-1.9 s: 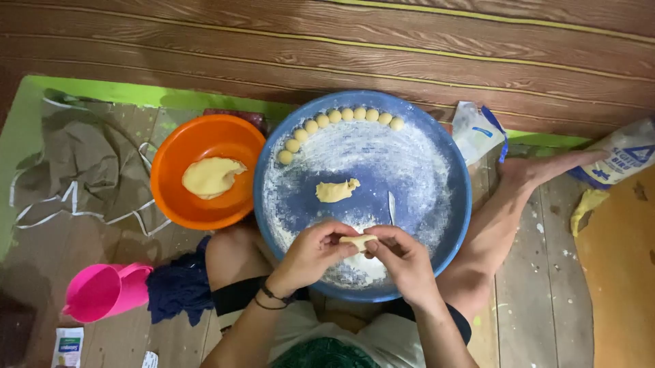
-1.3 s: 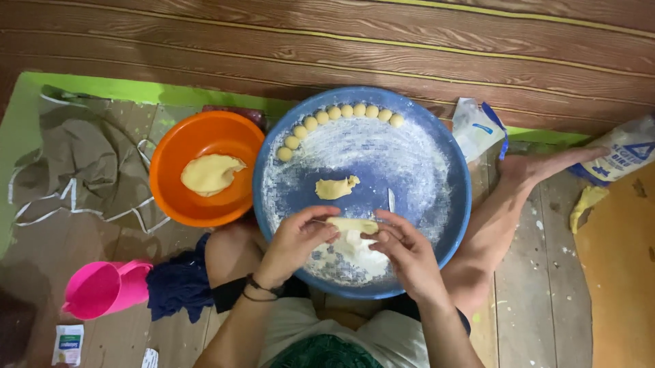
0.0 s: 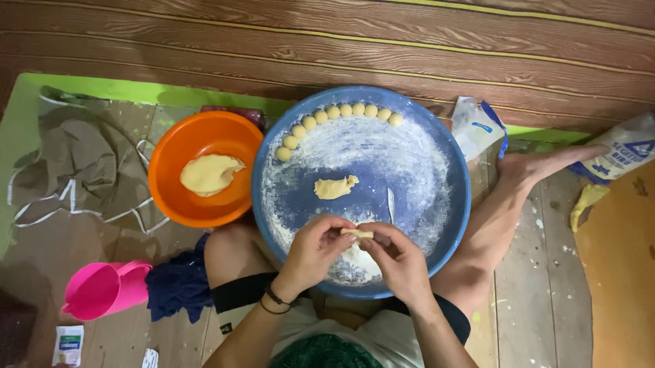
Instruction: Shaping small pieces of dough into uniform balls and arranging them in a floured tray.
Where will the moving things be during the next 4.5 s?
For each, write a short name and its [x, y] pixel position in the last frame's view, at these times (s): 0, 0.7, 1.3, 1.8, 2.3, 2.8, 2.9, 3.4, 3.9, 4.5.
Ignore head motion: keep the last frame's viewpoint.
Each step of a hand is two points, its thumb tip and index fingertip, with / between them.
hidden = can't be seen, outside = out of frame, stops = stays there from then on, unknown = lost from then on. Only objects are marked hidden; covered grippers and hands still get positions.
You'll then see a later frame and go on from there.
small piece of yellow dough: [357, 233] [357, 234] [363, 209] [356, 227] [356, 235] [358, 232] [360, 231] [360, 207] [356, 230] [355, 233]
left hand: [351, 240]/[353, 231] [351, 242]/[355, 230] [352, 235]/[354, 211] [358, 238]/[357, 217] [353, 244]/[351, 231] [343, 235]/[344, 223] [342, 235]/[345, 221] [354, 242]/[354, 210] [358, 241]/[352, 210] [345, 238]/[346, 227]
right hand: [364, 244]/[360, 230] [370, 243]/[366, 229] [366, 240]/[380, 206] [363, 242]/[369, 211] [366, 247]/[363, 232] [377, 239]/[372, 227] [382, 237]/[378, 224] [367, 238]/[372, 208] [369, 243]/[362, 224] [367, 239]/[365, 226]

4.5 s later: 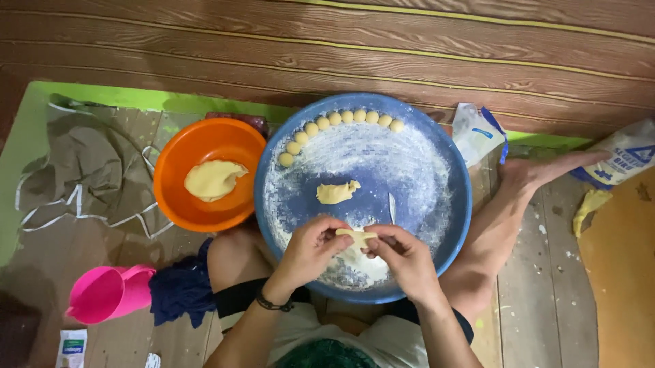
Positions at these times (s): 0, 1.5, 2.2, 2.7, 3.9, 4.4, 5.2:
small piece of yellow dough: [356, 236] [360, 239] [365, 213] [362, 231] [362, 236] [366, 214] [360, 237]
left hand: [347, 241]/[348, 230] [358, 247]/[355, 238] [351, 235]/[352, 213] [363, 246]/[364, 219] [350, 246]/[351, 233] [357, 250]/[359, 213] [359, 242]/[358, 233]
right hand: [368, 243]/[366, 230] [375, 246]/[370, 233] [374, 241]/[379, 213] [366, 244]/[363, 228] [381, 243]/[382, 221] [365, 244]/[373, 215] [364, 249]/[361, 233]

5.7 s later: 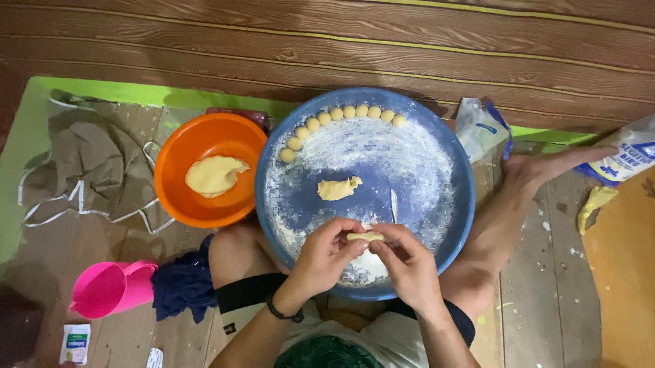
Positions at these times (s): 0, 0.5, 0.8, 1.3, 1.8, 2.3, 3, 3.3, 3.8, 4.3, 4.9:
small piece of yellow dough: [364, 236] [362, 227] [366, 208] [356, 233] [362, 236] [365, 221] [363, 228] [360, 233] [361, 237] [367, 211] [359, 230]
left hand: [362, 247]/[363, 231] [342, 234]/[345, 221] [353, 241]/[356, 209] [359, 243]/[358, 227] [356, 245]/[360, 232] [346, 236]/[347, 213] [355, 240]/[352, 208] [359, 240]/[355, 228] [345, 241]/[354, 229] [357, 246]/[355, 212] [360, 238]/[358, 225]
right hand: [374, 247]/[372, 230] [386, 237]/[392, 209] [367, 242]/[383, 206] [366, 246]/[366, 223] [376, 244]/[373, 230] [391, 233]/[388, 216] [370, 242]/[369, 222] [370, 246]/[366, 230] [378, 244]/[370, 230] [367, 244]/[378, 210] [370, 242]/[365, 228]

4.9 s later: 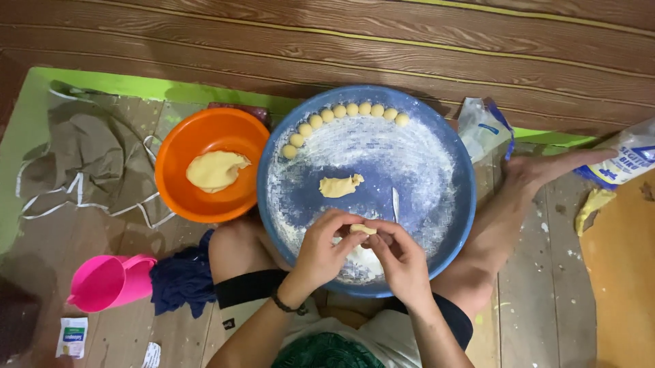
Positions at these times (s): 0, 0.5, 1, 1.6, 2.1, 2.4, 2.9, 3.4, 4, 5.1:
small piece of yellow dough: [362, 229] [367, 230] [368, 208] [363, 233] [366, 233] [360, 228] [379, 217] [369, 232] [368, 234] [373, 222]
left hand: [363, 236]/[361, 224] [357, 241]/[358, 230] [350, 227]/[348, 199] [368, 245]/[368, 219] [360, 240]/[360, 230] [347, 232]/[351, 219] [359, 250]/[369, 222] [364, 239]/[365, 224] [365, 241]/[365, 231] [353, 230]/[351, 206]
right hand: [373, 240]/[368, 226] [378, 233]/[380, 215] [380, 234]/[390, 204] [374, 243]/[370, 226] [380, 240]/[376, 228] [387, 240]/[378, 222] [377, 232]/[382, 213] [374, 245]/[372, 223] [378, 245]/[375, 229] [374, 237]/[395, 203]

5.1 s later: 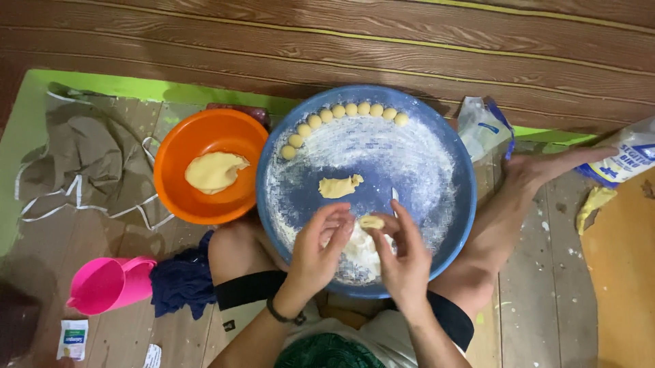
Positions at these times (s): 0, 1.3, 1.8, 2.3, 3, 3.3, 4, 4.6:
small piece of yellow dough: [372, 222] hidden hidden hidden [320, 244] [325, 235] [333, 217] [339, 219]
tiny scrap of yellow dough: hidden hidden hidden hidden [360, 182] [370, 187] [379, 201] hidden
left hand: [352, 230]/[349, 206] [332, 210]/[356, 189] [348, 244]/[337, 266] [326, 271]/[318, 231] [318, 220]/[324, 239] [321, 225]/[328, 226] [336, 215]/[341, 197] [350, 223]/[351, 205]
right hand: [373, 237]/[394, 203] [321, 250]/[326, 195] [334, 231]/[349, 187] [329, 243]/[343, 194] [370, 194]/[364, 176] [368, 195]/[369, 185] [371, 205]/[373, 197] [355, 219]/[347, 212]

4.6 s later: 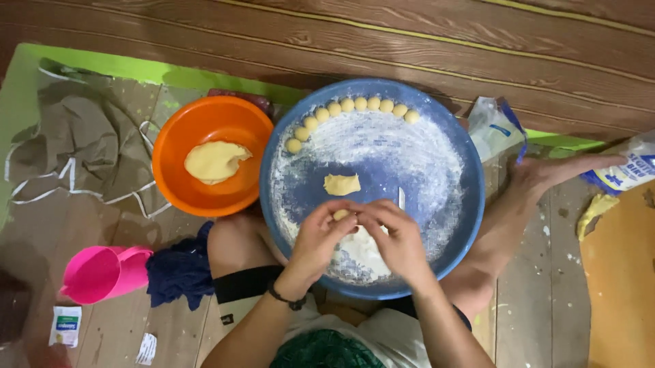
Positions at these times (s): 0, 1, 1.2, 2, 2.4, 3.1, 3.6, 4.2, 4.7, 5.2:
small piece of yellow dough: [342, 216] [331, 220] [333, 223] [356, 229] [354, 230] [361, 228] [358, 230] [369, 206] [380, 210] [354, 228]
left hand: [353, 221]/[354, 202] [335, 222]/[340, 202] [337, 223]/[343, 200] [355, 235]/[356, 222] [354, 239]/[359, 222] [351, 236]/[353, 221] [344, 234]/[345, 220] [358, 233]/[355, 202] [366, 260]/[364, 203] [355, 235]/[356, 221]
right hand: [359, 216]/[351, 210] [355, 214]/[350, 204] [362, 218]/[346, 217] [364, 237]/[365, 224] [363, 239]/[363, 231] [372, 238]/[373, 223] [369, 236]/[365, 225] [373, 225]/[378, 203] [380, 222]/[383, 201] [361, 244]/[362, 224]

